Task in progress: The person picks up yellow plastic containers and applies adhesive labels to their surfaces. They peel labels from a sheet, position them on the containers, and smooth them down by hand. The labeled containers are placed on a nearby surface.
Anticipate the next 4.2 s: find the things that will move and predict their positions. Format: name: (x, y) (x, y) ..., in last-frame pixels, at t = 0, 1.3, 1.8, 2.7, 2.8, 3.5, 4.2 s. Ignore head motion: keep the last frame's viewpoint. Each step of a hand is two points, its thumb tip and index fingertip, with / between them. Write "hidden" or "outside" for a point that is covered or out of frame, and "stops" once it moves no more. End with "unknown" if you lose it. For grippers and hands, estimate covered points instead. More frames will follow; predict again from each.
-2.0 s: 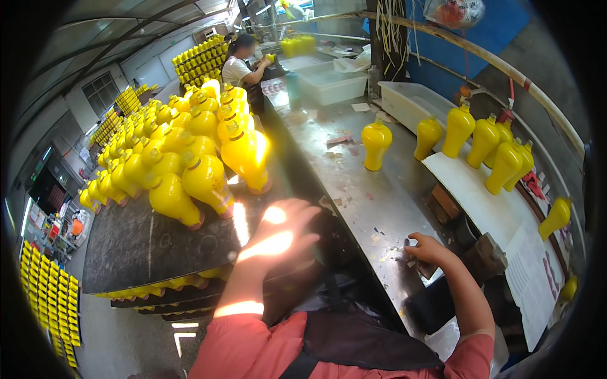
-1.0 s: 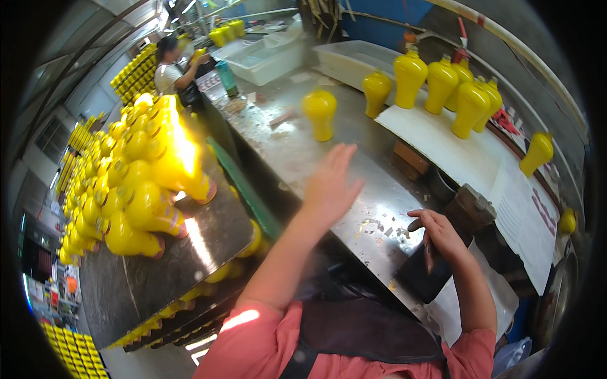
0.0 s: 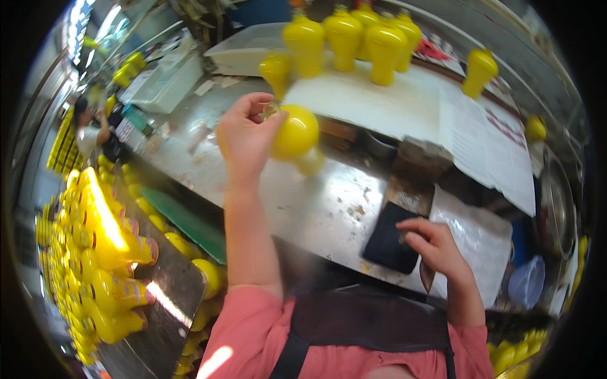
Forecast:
yellow vase-shaped bottle: (296, 135) (414, 191) stops
brown scraper card: (427, 275) (407, 276) (409, 287) (412, 303) (412, 305) hidden hidden
left hand: (280, 117)/(269, 102) (410, 203)/(392, 163) (403, 206)/(385, 161) (406, 206)/(399, 170) (411, 208)/(400, 170) (406, 205)/(397, 169) (407, 203)/(396, 166)
right hand: (408, 237)/(399, 227) (405, 240)/(435, 201) (410, 276)/(417, 272) (412, 279)/(419, 271) (412, 276)/(420, 269) (402, 274)/(404, 274) (413, 262)/(415, 263)

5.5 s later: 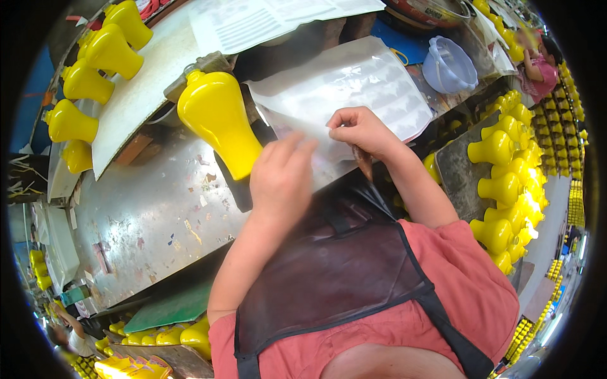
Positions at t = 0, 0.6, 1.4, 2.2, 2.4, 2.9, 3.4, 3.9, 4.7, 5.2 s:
brown scraper card: (364, 165) (404, 139) (431, 131) (438, 89) (449, 90) (502, 84) (501, 70) (517, 36) (316, 5) (330, 14)
translucent white cover sheet: (340, 99) (347, 91) (382, 85) (406, 64) (412, 62) (449, 50) (444, 13) outside hidden hidden
left hand: (304, 156)/(312, 140) (316, 162)/(299, 130) (318, 170)/(320, 147) (234, 157)/(201, 137) (233, 157)/(203, 137) (231, 158)/(203, 139) (235, 166)/(205, 145) (239, 170)/(210, 148) (246, 177)/(214, 158) (244, 175)/(214, 157)
right hand: (331, 134)/(330, 133) (393, 104)/(392, 104) (438, 90)/(447, 82) (440, 50)/(437, 50) (433, 48)/(441, 46) (499, 26)/(490, 21) (495, 22)/(486, 20) unknown

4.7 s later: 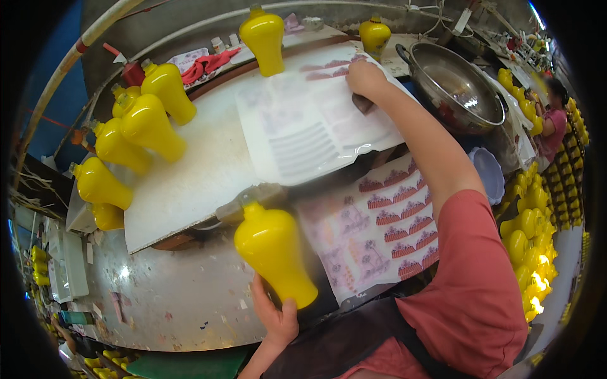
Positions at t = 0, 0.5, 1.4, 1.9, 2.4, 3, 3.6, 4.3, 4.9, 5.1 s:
yellow vase-shaped bottle: (273, 252) (274, 254) (275, 254) (274, 255) (277, 264) stops
brown scraper card: (362, 103) (375, 116) (365, 110) (364, 114) (373, 119) (425, 239) (408, 285) (417, 272) (425, 274) (426, 270)
red patterned label strip: (328, 75) (328, 75) (321, 83) (324, 89) (335, 99) (348, 220) (322, 250) (338, 247) (335, 259) (333, 259)
left hand: (290, 296)/(258, 270) (288, 296)/(259, 269) (287, 293)/(259, 268) (288, 293)/(257, 267) (283, 286)/(245, 264) (334, 213)/(334, 203) (296, 239)/(298, 228) (292, 242)/(293, 229) (317, 240)/(325, 238) (313, 247)/(323, 244)
right hand: (352, 77)/(355, 77) (357, 87)/(355, 86) (344, 86)/(344, 82) (336, 95)/(339, 90) (341, 99)/(347, 100) (369, 221)/(358, 196) (365, 250)/(357, 260) (394, 228)/(383, 214) (370, 264)/(350, 240) (366, 269)/(361, 256)

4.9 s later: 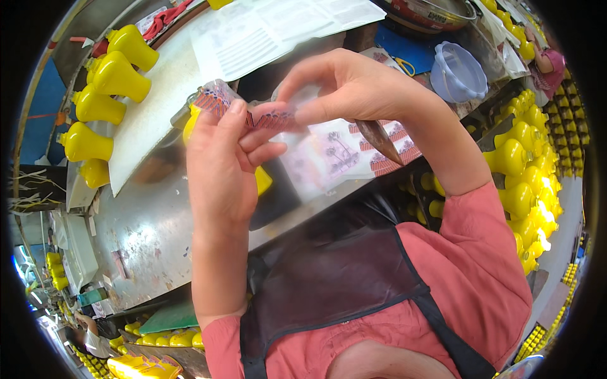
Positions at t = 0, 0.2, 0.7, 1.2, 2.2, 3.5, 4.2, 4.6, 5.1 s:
yellow vase-shaped bottle: (223, 150) (223, 150) (223, 150) (224, 157) (234, 147) stops
brown scraper card: (378, 139) (380, 135) (407, 62) (417, 55) (436, 40) (336, 172) (316, 200) (315, 191) (345, 175)
red patterned label strip: (250, 115) (247, 114) (290, 65) (313, 53) (357, 35) (249, 194) (255, 188) (261, 184) (267, 181)
left hand: (232, 101)/(244, 101) (227, 107)/(239, 104) (229, 100)/(240, 92) (234, 186)/(194, 169) (277, 190)/(230, 163) (219, 200)/(216, 194) (255, 187)/(220, 166) (250, 188)/(220, 165) (250, 189)/(221, 166)
right hand: (299, 124)/(277, 104) (298, 131)/(298, 125) (341, 40)/(335, 45) outside (361, 17)/(367, 20) (281, 175)/(289, 169) (264, 175)/(249, 125) (265, 160)/(264, 127) (295, 151)/(298, 147)

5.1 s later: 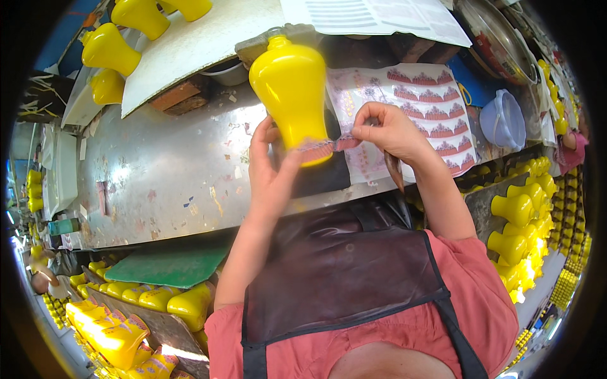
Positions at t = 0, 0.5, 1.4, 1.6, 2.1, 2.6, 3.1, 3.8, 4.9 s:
brown scraper card: (394, 171) (356, 188) (360, 191) (360, 191) (357, 190) (361, 191) (359, 191) (369, 122) (316, 135)
left hand: (298, 151)/(270, 116) (296, 147)/(269, 115) (300, 155)/(272, 121) (303, 156)/(272, 122) (298, 155)/(270, 121) (296, 149)/(274, 115) (299, 150)/(274, 115) (310, 159)/(273, 114) (299, 158)/(268, 115)
right hand: (353, 129)/(356, 127) (320, 148)/(327, 105) (324, 153)/(328, 111) (320, 154)/(327, 110) (322, 151)/(326, 105) (324, 144)/(326, 103) (322, 148)/(326, 102) (377, 94)/(359, 97) (320, 149)/(310, 123)

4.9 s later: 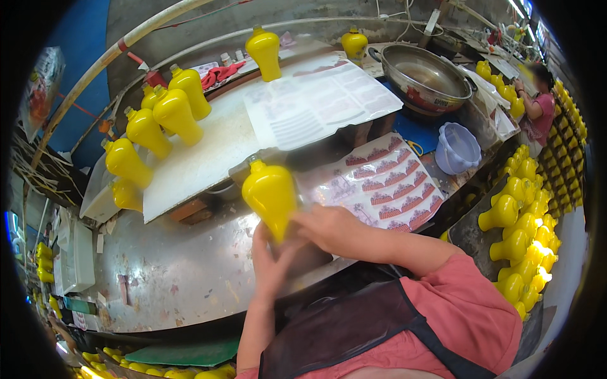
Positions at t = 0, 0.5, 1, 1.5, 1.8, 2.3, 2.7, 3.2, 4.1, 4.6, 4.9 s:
brown scraper card: (296, 227) (296, 228) (296, 228) (334, 279) (333, 287) (333, 289) (334, 289) (334, 289) (334, 256) stops
red patterned label strip: hidden hidden (277, 246) (296, 240) (296, 238) (299, 239) (300, 241) (302, 241) hidden hidden (297, 240)
left hand: (291, 248)/(262, 219) (267, 249)/(264, 245) (254, 241)/(250, 236) (306, 262)/(281, 240) (311, 261)/(279, 240) (309, 262)/(280, 240) (312, 263)/(284, 242) (309, 263)/(287, 240) (287, 231)/(259, 213) (295, 233)/(261, 213) (283, 230)/(259, 212)
right hand: (302, 237)/(290, 220) (287, 256)/(278, 246) (306, 231)/(301, 213) (320, 247)/(307, 225) (321, 258)/(312, 224) (322, 260)/(316, 225) (322, 260)/(316, 225) (323, 261)/(316, 225) (298, 236)/(292, 216) stops

